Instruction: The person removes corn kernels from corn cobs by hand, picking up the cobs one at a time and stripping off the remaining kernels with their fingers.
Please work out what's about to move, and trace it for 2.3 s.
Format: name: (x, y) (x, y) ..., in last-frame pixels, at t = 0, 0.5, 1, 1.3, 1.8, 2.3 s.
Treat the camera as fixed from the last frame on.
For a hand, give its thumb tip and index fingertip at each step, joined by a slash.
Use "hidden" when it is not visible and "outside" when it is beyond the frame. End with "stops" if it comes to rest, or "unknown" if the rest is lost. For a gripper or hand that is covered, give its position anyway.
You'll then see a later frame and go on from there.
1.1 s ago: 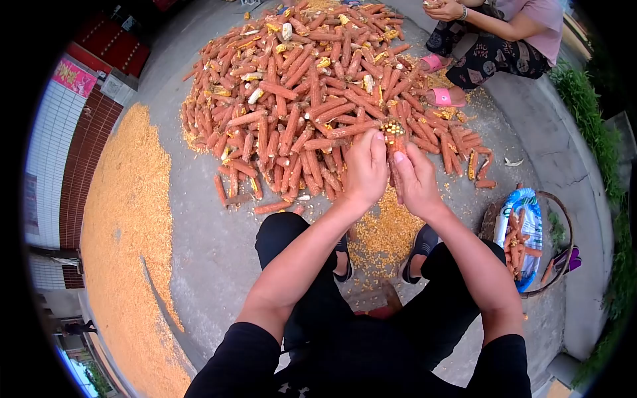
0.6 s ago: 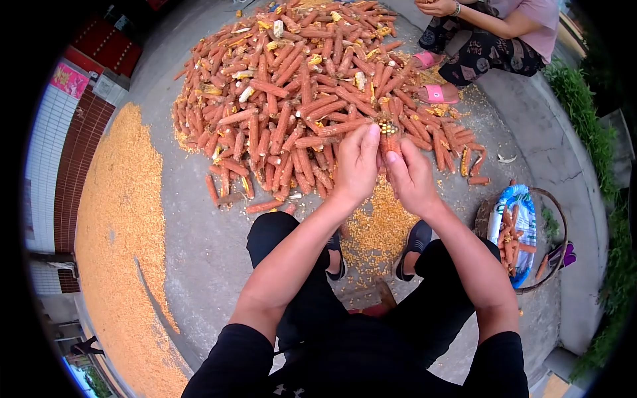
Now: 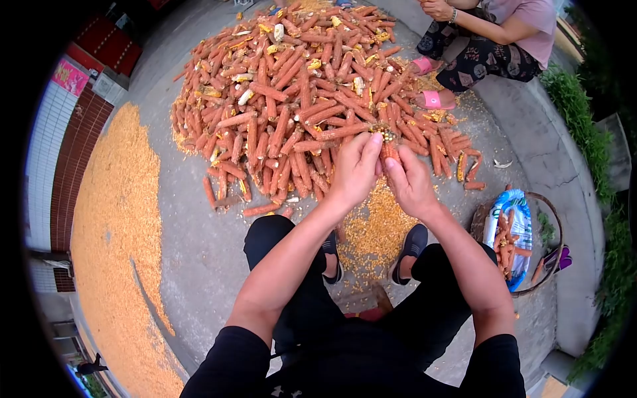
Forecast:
left hand: (374, 137)/(377, 159) (376, 140)/(382, 154) (377, 139)/(382, 158) (379, 141)/(382, 157) (378, 144)/(384, 156) (384, 147)/(386, 159)

